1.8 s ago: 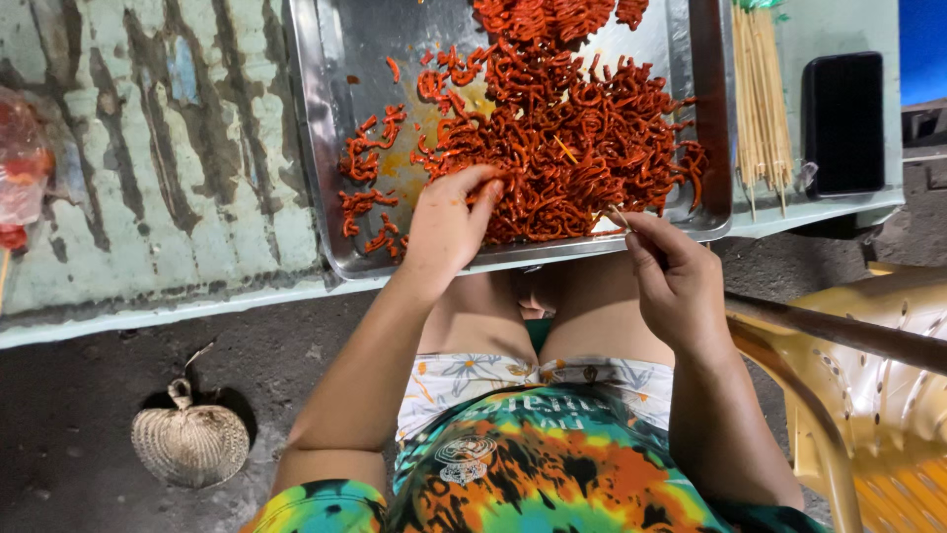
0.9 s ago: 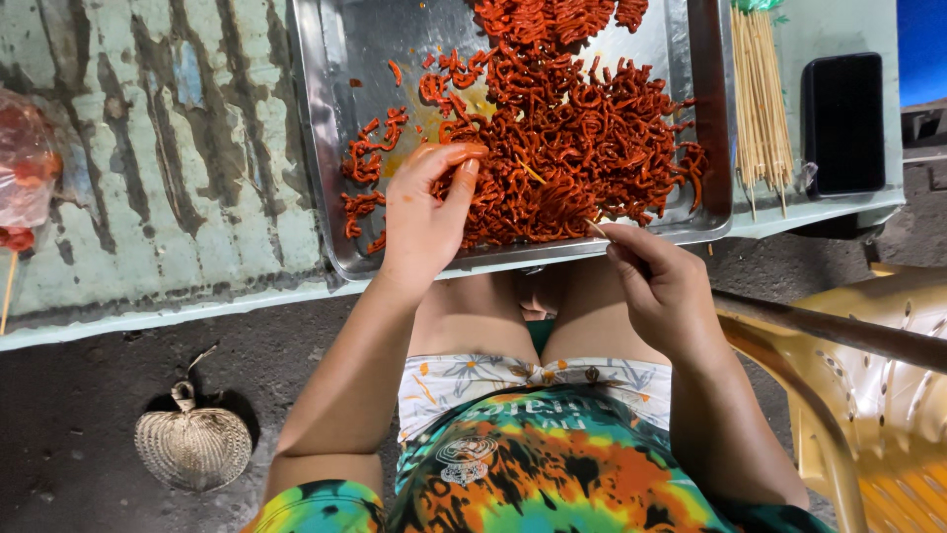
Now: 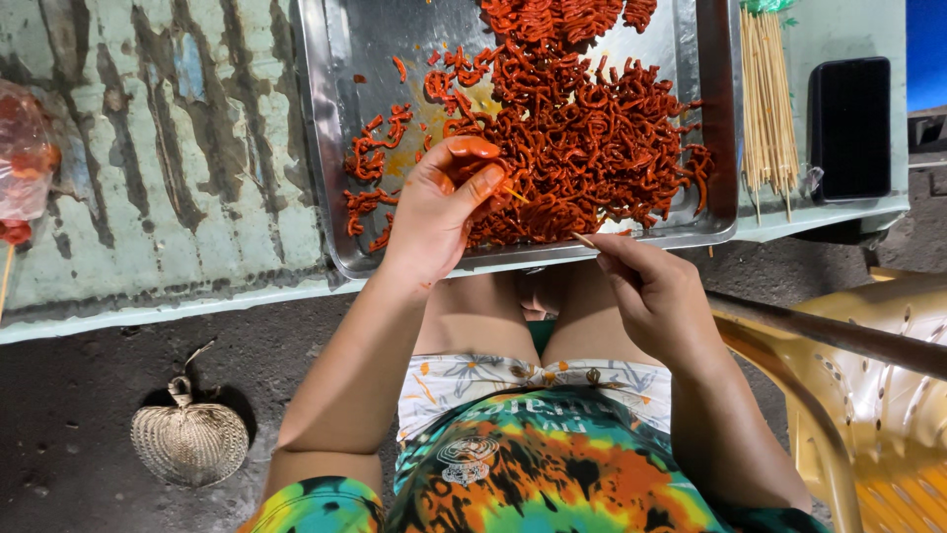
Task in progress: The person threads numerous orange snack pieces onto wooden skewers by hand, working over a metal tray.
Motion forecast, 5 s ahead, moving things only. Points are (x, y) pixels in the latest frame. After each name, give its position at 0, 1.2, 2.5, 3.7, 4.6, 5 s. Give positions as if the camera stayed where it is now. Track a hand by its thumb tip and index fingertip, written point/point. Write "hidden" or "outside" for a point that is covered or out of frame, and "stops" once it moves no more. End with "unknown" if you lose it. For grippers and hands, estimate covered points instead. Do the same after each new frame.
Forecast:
wooden skewer threaded with orange snacks: (546, 215) (554, 201) (556, 206) (544, 187) stops
curly orange snack piece: (485, 175) (510, 173) (500, 167) (526, 163) hidden hidden
left hand: (492, 173)/(486, 153) (511, 200)/(520, 172) (500, 174)/(486, 153) (534, 184)/(525, 137) (544, 196)/(551, 186) (520, 183)/(520, 150)
right hand: (609, 264)/(598, 236) (610, 258)/(599, 229) (610, 255)/(603, 230) (579, 243)/(569, 223) (563, 255)/(551, 242) (562, 248)/(547, 234)

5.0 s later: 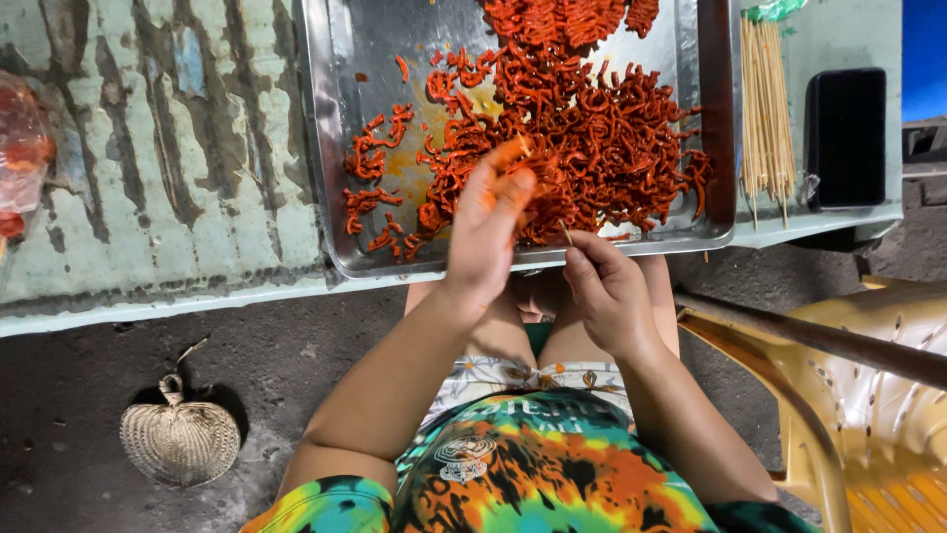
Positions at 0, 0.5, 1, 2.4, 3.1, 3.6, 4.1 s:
wooden skewer threaded with orange snacks: (546, 190) (533, 193) (555, 198) (630, 180) (570, 221) (575, 229) (573, 236)
curly orange snack piece: hidden hidden hidden (537, 108) (505, 177) (515, 194) (534, 203)
left hand: (524, 182)/(524, 149) (531, 181)/(534, 174) (545, 197)/(536, 150) (532, 104)/(543, 93) (498, 172)/(496, 145) (500, 186)/(506, 172) (524, 206)/(529, 185)
right hand: (564, 248)/(549, 234) (555, 253)/(544, 240) (578, 244)/(564, 227) (657, 244)/(657, 217) (628, 282)/(614, 251) (631, 288)/(618, 258) (624, 289)/(614, 263)

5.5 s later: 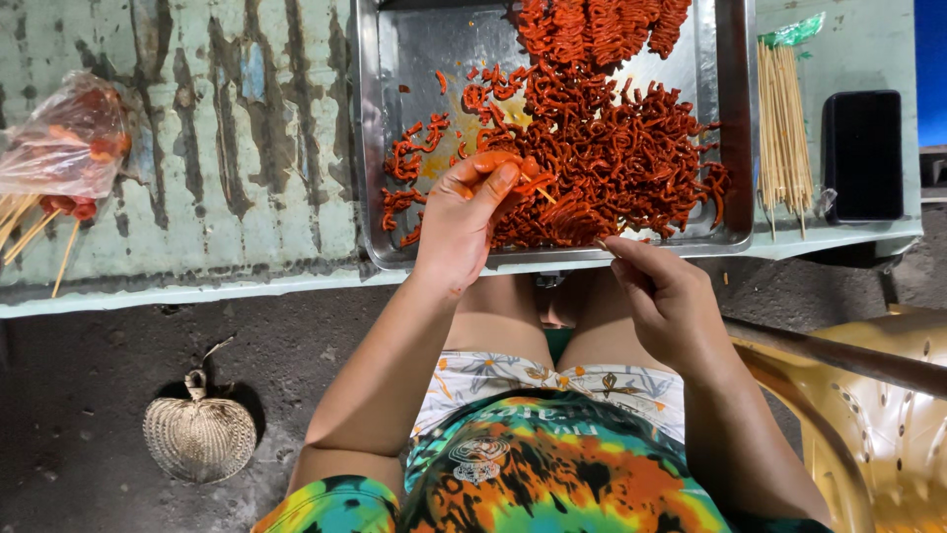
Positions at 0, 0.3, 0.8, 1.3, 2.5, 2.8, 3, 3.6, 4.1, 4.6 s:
wooden skewer threaded with orange snacks: (573, 218) (572, 221) (571, 214) (567, 191) (570, 185) (595, 173) (626, 167) (652, 162) stops
curly orange snack piece: (531, 178) (531, 180) (537, 179) (551, 168) (556, 168) hidden hidden hidden hidden hidden
left hand: (507, 174)/(511, 163) (507, 173)/(511, 163) (526, 179)/(534, 168) (548, 172)/(553, 161) (581, 191)/(571, 168) (542, 202)/(539, 171) (444, 190)/(440, 173) (541, 146)/(524, 112) (526, 182)/(547, 140) (536, 156)/(525, 157)
right hand: (622, 268)/(615, 242) (623, 270)/(614, 242) (620, 264)/(612, 235) (613, 245)/(607, 222) (603, 234)/(593, 219) (621, 219)/(612, 208) (645, 219)/(638, 207) (665, 218)/(655, 206) (664, 209)/(656, 197) (661, 211)/(652, 199)

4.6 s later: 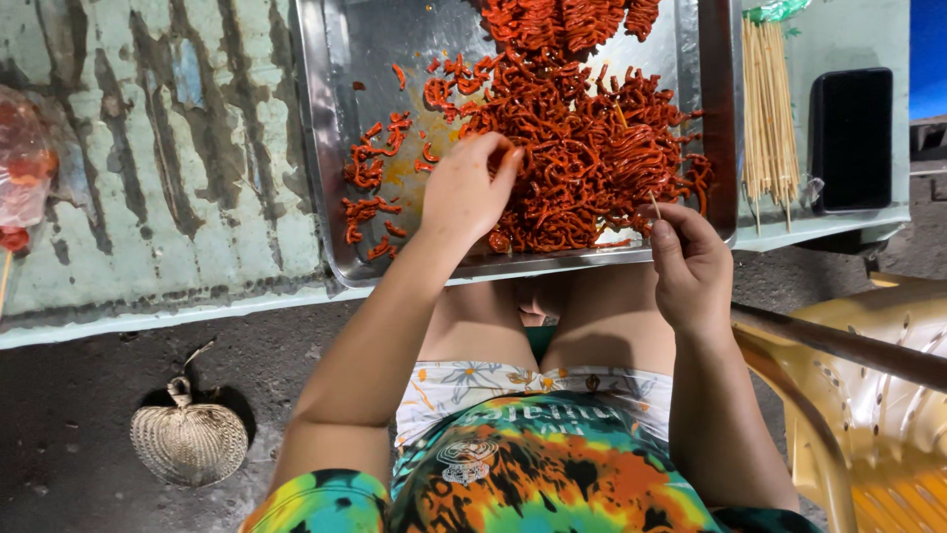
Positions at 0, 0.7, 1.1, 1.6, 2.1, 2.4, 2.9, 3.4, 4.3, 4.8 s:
wooden skewer threaded with orange snacks: (639, 161) (614, 178) (564, 207) (562, 209) (565, 208) (565, 209) (567, 205) (641, 169) (597, 194) (591, 199)
curly orange snack piece: (509, 154) (501, 148) (507, 180) (506, 174) (513, 169) (521, 175) (542, 179) hidden hidden hidden
curly orange snack piece: hidden hidden hidden hidden hidden hidden hidden (497, 162) (537, 150) (543, 155)
left hand: (519, 154)/(507, 154) (508, 152)/(512, 141) (496, 164)/(498, 149) (496, 166)/(489, 144) (488, 159)/(499, 154) (501, 171)/(505, 157) (537, 184)/(539, 167) (494, 174)/(509, 157) (542, 152)/(546, 132) (535, 146)/(533, 127)
right hand: (652, 211)/(642, 198) (649, 232)/(638, 217) (632, 272)/(617, 238) (625, 269)/(613, 238) (627, 264)/(617, 236) (623, 265)/(614, 237) (624, 263)/(614, 233) (679, 234)/(676, 211) (651, 254)/(645, 231) (645, 259)/(638, 232)

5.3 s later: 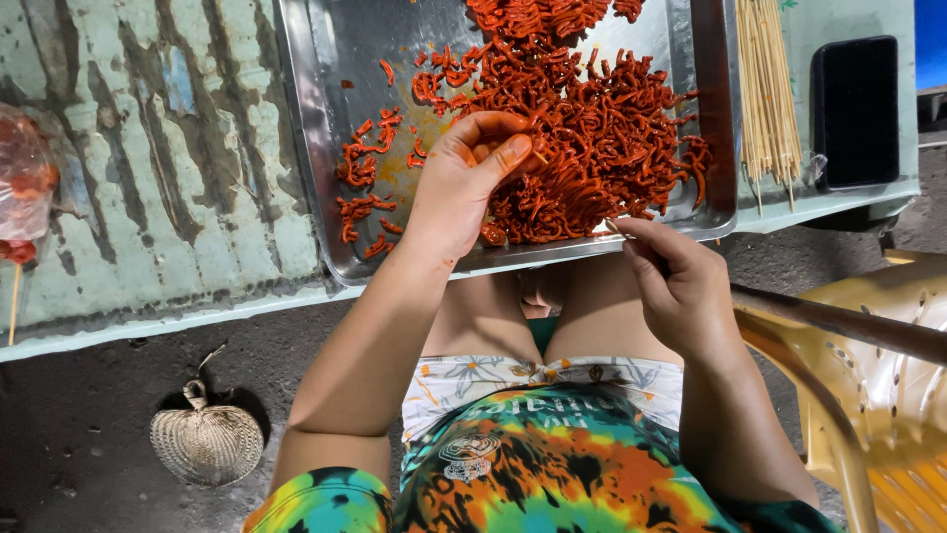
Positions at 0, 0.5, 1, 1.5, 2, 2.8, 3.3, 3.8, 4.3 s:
wooden skewer threaded with orange snacks: (576, 191) (568, 184) (569, 184) (567, 186) (567, 186) (564, 184) (564, 184) (564, 182) (556, 182)
left hand: (520, 143)/(519, 126) (512, 129)/(511, 112) (516, 145)/(518, 129) (516, 152)/(515, 133) (532, 166)/(534, 152) (527, 160)/(529, 139) (507, 147)/(508, 126) (528, 158)/(529, 142) (542, 165)/(537, 145)
right hand: (630, 248)/(623, 221) (625, 239)/(619, 216) (623, 239)/(617, 216) (624, 240)/(618, 217) (622, 242)/(617, 221) (618, 241)/(611, 221) (618, 238)/(611, 217) (614, 238)/(608, 217) (597, 235)/(590, 220)

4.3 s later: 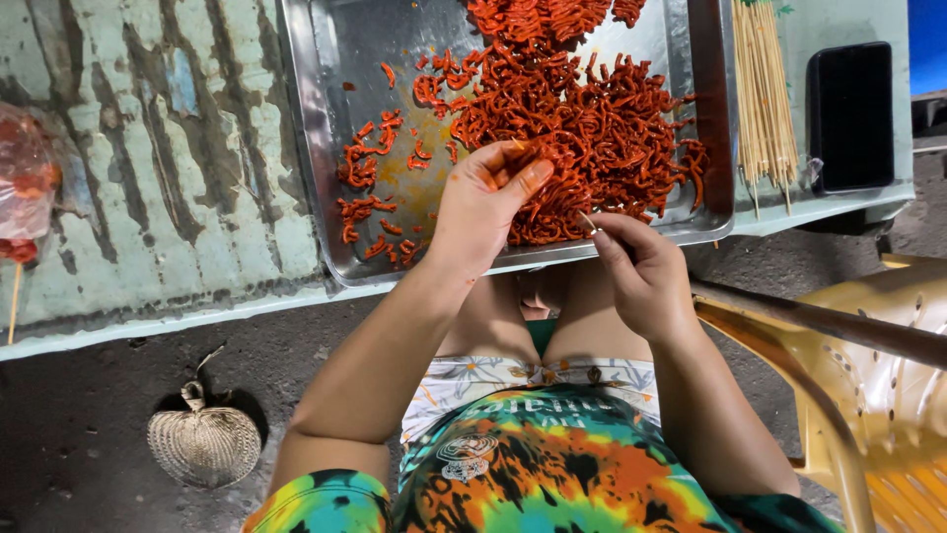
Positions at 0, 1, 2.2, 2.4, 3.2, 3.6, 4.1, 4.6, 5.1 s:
wooden skewer threaded with orange snacks: (556, 184) (612, 139) (630, 137) (622, 141) (602, 145) (601, 148) (609, 150) (606, 145) (691, 135)
clump of orange snack pieces: hidden (523, 105) (513, 111) (456, 175) (442, 183) hidden hidden hidden hidden
curly orange snack piece: hidden hidden hidden hidden (438, 237) (449, 192) (466, 188) (435, 212) hidden
left hand: (542, 167)/(538, 147) (471, 128)/(464, 98) (491, 144)/(520, 83) (439, 193)/(459, 164) (451, 256)/(420, 247) (431, 196)/(434, 189) (447, 188)/(451, 180) (436, 218)/(434, 196) (608, 223)/(642, 127)
right hand: (597, 236)/(590, 221) (643, 213)/(636, 194) (657, 209)/(649, 192) (645, 211)/(637, 196) (630, 212)/(625, 195) (631, 216)/(624, 199) (634, 216)/(627, 198) (633, 213)/(626, 196) (697, 200)/(692, 181)

